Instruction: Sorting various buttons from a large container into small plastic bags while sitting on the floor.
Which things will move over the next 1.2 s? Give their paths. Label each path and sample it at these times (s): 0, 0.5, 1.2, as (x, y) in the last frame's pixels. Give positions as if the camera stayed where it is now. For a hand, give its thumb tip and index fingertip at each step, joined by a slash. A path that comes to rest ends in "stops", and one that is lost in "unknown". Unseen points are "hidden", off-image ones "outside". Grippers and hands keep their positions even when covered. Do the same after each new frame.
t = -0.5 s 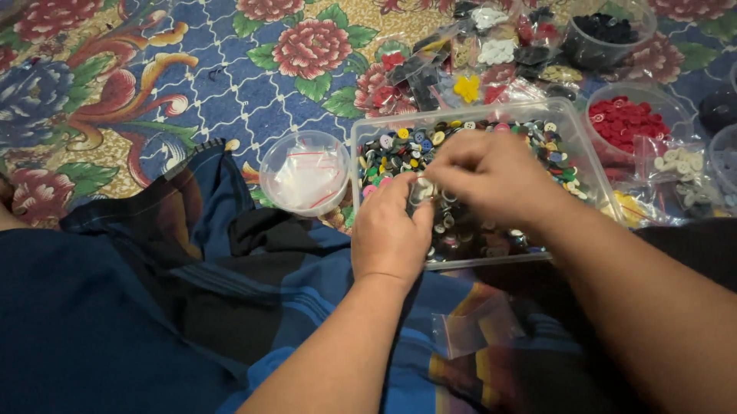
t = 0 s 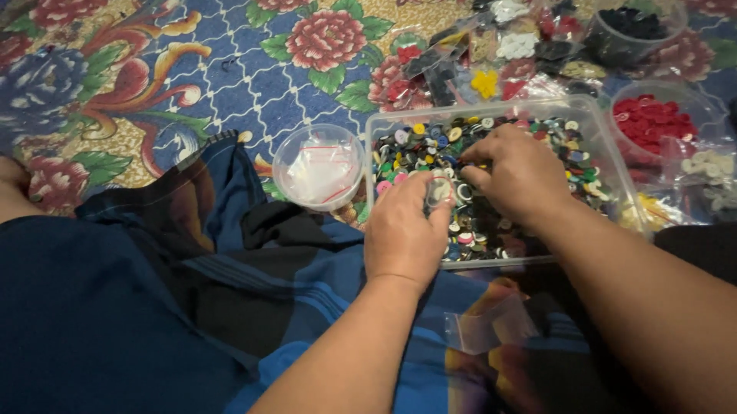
small clear plastic bag with pale buttons: (439, 192) (442, 190) (403, 151)
left hand: (452, 207)/(433, 178) (456, 207)/(437, 177) (427, 148)/(419, 157)
right hand: (470, 176)/(468, 162) (484, 159)/(489, 164) (496, 136)/(495, 135)

